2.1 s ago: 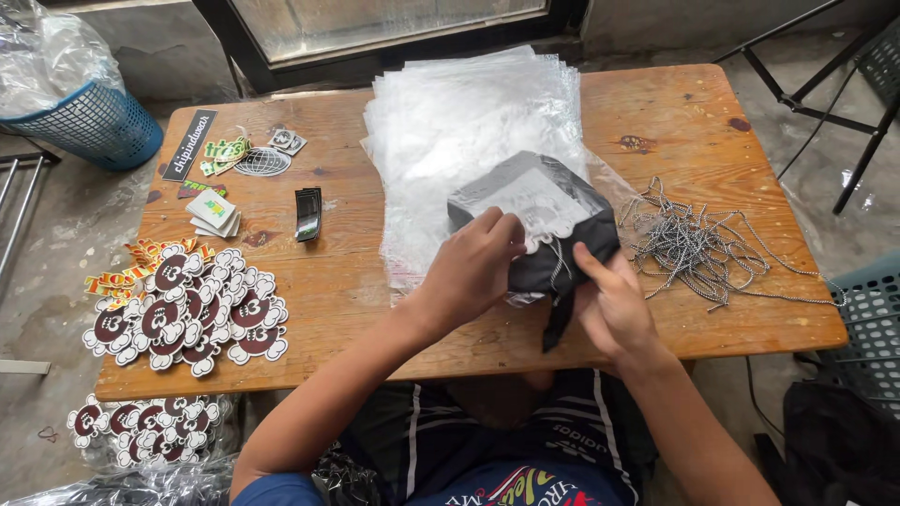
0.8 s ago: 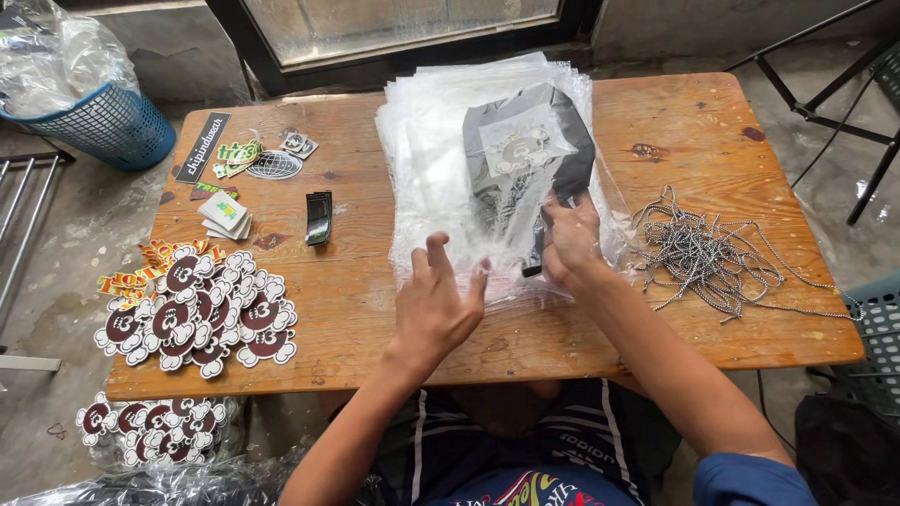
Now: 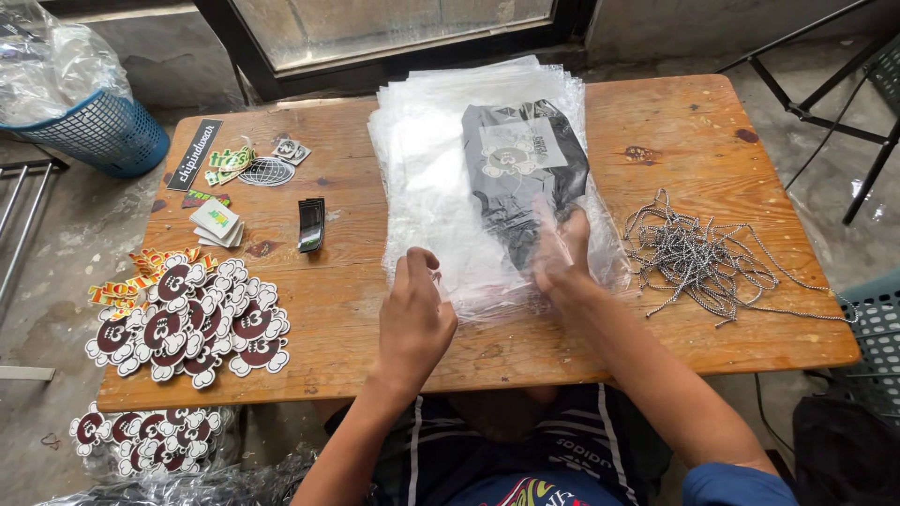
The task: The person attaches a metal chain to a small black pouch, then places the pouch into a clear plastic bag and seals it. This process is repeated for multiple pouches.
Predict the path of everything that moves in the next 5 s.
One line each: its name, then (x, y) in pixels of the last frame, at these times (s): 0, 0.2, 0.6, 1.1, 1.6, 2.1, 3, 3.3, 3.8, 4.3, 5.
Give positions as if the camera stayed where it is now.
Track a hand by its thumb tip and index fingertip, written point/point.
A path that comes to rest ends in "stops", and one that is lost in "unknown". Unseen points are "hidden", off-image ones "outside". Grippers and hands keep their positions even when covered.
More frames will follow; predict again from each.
clear plastic bag: (510, 190) (508, 191) (508, 195) (509, 196) (505, 197) (491, 192) (491, 192) (491, 192) (500, 188) (503, 183) (502, 192)
small black sticker: (311, 224) (311, 224) (311, 224) (311, 224) (311, 224) (311, 224) (287, 223) (356, 213) (556, 260) hidden hidden
left hand: (430, 304)/(433, 269) (429, 292)/(430, 276) (427, 292)/(430, 273) (427, 283)/(430, 269) (425, 286)/(422, 275) (378, 317)/(367, 316) (357, 318)/(351, 317) (382, 316)/(367, 306) (473, 290)/(489, 269) (505, 244)/(506, 244) (440, 302)/(438, 267)
right hand: (548, 232)/(546, 217) (538, 241)/(553, 219) (551, 213)/(556, 207) (515, 278)/(536, 206) (508, 305)/(526, 276) (374, 268)/(373, 256) (301, 245)/(297, 247) (374, 206)/(367, 200) (597, 272)/(592, 262) (497, 251)/(512, 204) (551, 292)/(578, 295)

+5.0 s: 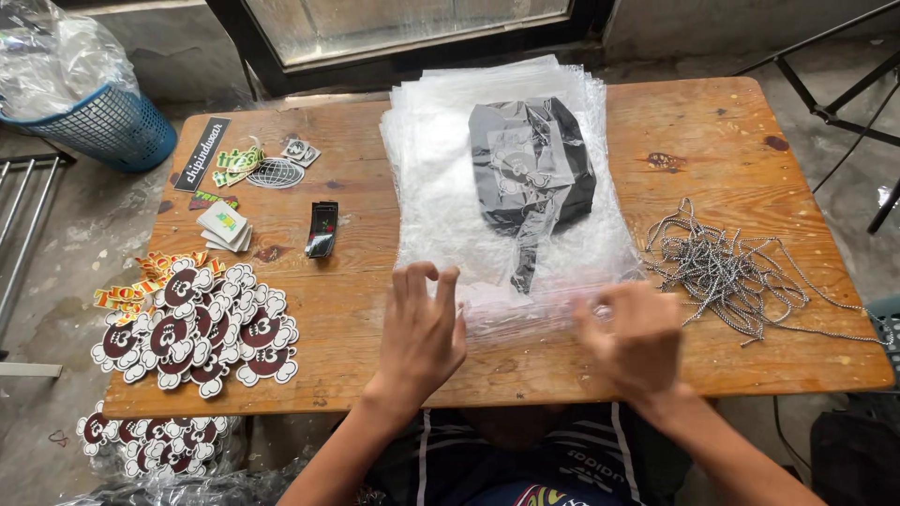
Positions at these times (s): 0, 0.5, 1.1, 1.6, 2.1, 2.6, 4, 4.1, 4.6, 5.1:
black pouch with white patch: (532, 166) (539, 193) (541, 211) (540, 215) (545, 216) (543, 215) (375, 454) (363, 498) outside outside
clear plastic bag: (517, 197) (518, 234) (528, 253) (519, 219) (517, 207) (515, 203) (342, 429) (320, 479) outside outside
left hand: (454, 315)/(453, 279) (434, 333)/(433, 304) (430, 345)/(463, 326) (427, 281)/(449, 294) (429, 260)/(422, 248) (486, 309)/(528, 267) outside outside outside outside
right hand: (569, 304)/(598, 308) (639, 317)/(640, 297) (645, 329)/(614, 313) (640, 258)/(619, 271) (622, 231)/(619, 231) (617, 227)/(612, 223) (392, 412)/(370, 407) (358, 454)/(342, 454) outside outside

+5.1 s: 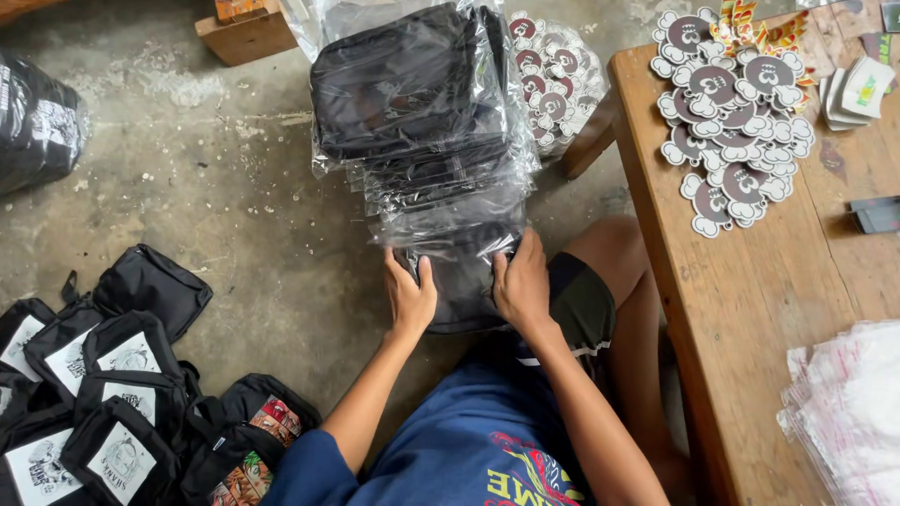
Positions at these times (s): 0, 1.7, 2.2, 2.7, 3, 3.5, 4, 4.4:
right hand: (501, 255)/(528, 228) outside outside outside outside outside outside outside

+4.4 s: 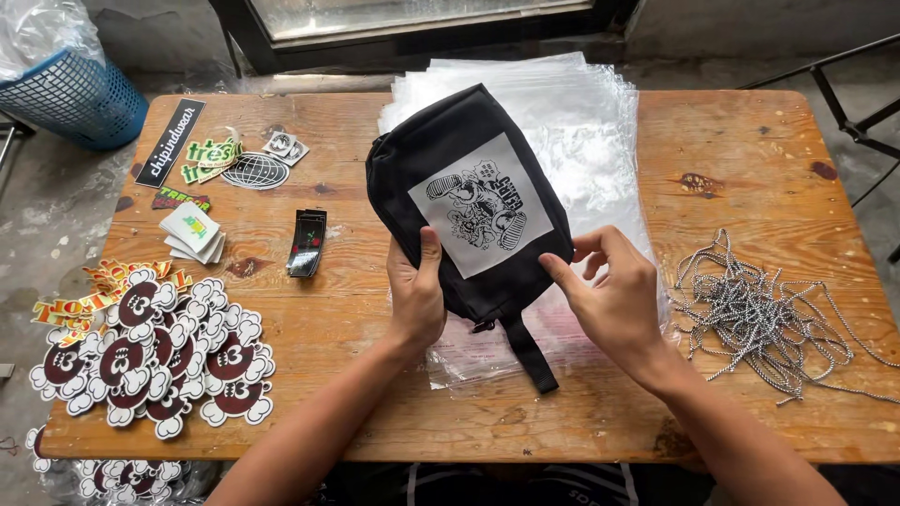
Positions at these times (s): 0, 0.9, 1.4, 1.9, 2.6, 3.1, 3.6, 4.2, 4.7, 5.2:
black pouch with cartoon patch: (471, 207) (478, 202) (487, 194) (483, 179) (520, 195) (530, 214) stops
thin metal chain: hidden hidden hidden hidden hidden hidden (717, 249) (798, 216) (712, 224) (239, 313)
left hand: (419, 226)/(427, 211) (459, 232)/(461, 208) (476, 242)/(474, 217) (461, 232)/(460, 207) (469, 240)/(453, 191) (480, 253)/(489, 228) (486, 265)/(499, 255) (487, 269)/(502, 261) (492, 366)/(509, 363) outside
right hand: (547, 257)/(574, 249) (559, 251)/(591, 254) (594, 241)/(599, 237) (591, 254)/(584, 242) (587, 253)/(586, 247) (741, 218)/(739, 221) (745, 244)/(718, 242) (842, 177)/(843, 182) (723, 103)/(750, 104) (250, 340)/(263, 329)

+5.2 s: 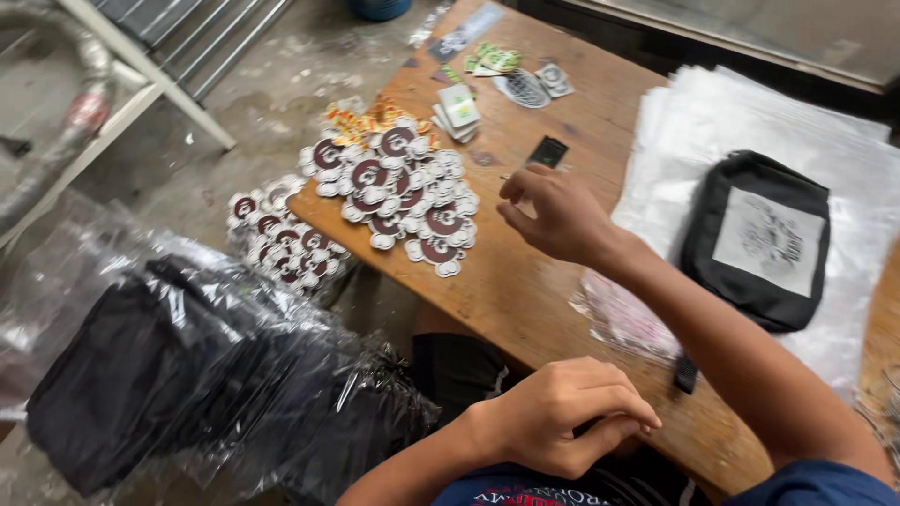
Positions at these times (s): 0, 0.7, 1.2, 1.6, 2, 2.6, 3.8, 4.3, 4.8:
thin metal chain: (505, 180) hidden hidden (647, 180) outside (863, 276) (839, 291) (856, 303) outside
brown and white skull tag: hidden (377, 193) (388, 205) (598, 186) (844, 233) (801, 244) (817, 277) (824, 304) (876, 326)
left hand: (642, 423)/(654, 426) (575, 415)/(586, 415) (561, 408)/(571, 413) (549, 274)/(591, 295) (808, 227)/(797, 231) (793, 255)/(800, 255) (808, 265)/(799, 273) (809, 284)/(798, 295) (730, 315)/(791, 328)
right hand: (502, 204)/(509, 203) (346, 221)/(366, 173) (403, 230)/(404, 212) (632, 200)/(624, 195) outside (868, 277)/(866, 272) (841, 290)/(820, 269) (884, 280)/(869, 275) outside

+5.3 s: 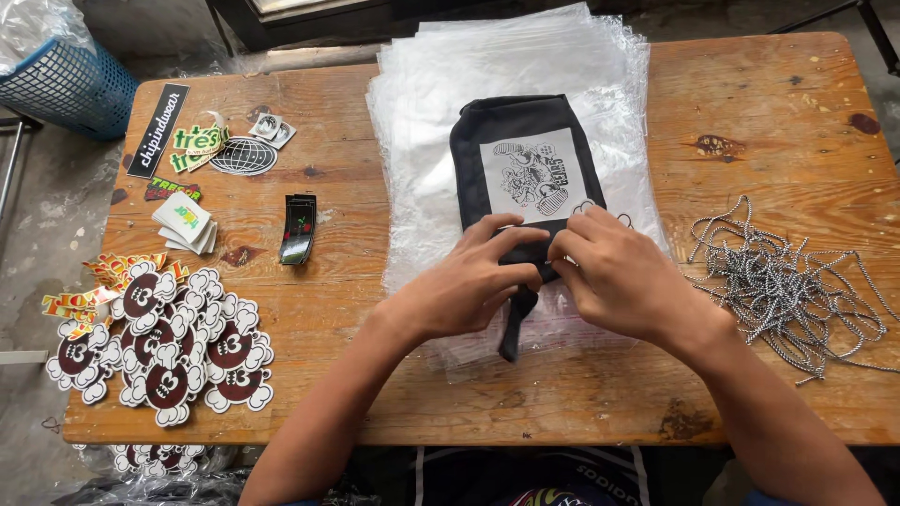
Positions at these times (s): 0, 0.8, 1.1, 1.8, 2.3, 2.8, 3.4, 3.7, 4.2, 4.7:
thin metal chain: (579, 211) (567, 257) (553, 252) (548, 246) (542, 242) (550, 226) (540, 236) (538, 239) (527, 240) (529, 258)
brown and white skull tag: (616, 228) (585, 243) (579, 244) (565, 263) (559, 267) (562, 266) (563, 270) (562, 276) (560, 280) (559, 284)
left hand: (509, 286)/(528, 291) (531, 256)/(508, 264) (528, 264)/(531, 280) (508, 221)/(512, 238) (519, 227)/(521, 238) (520, 236)/(524, 234) (530, 237)/(533, 229) (532, 241)/(535, 231) (523, 237)/(520, 230) (526, 241)/(523, 231)
right hand: (557, 262)/(558, 257) (551, 271)/(556, 268) (544, 271)/(551, 268) (576, 227)/(570, 218) (580, 225)/(560, 215) (564, 224)/(554, 215) (551, 223)/(543, 215) (542, 238)/(538, 225) (533, 246)/(525, 236) (540, 257)/(525, 253)

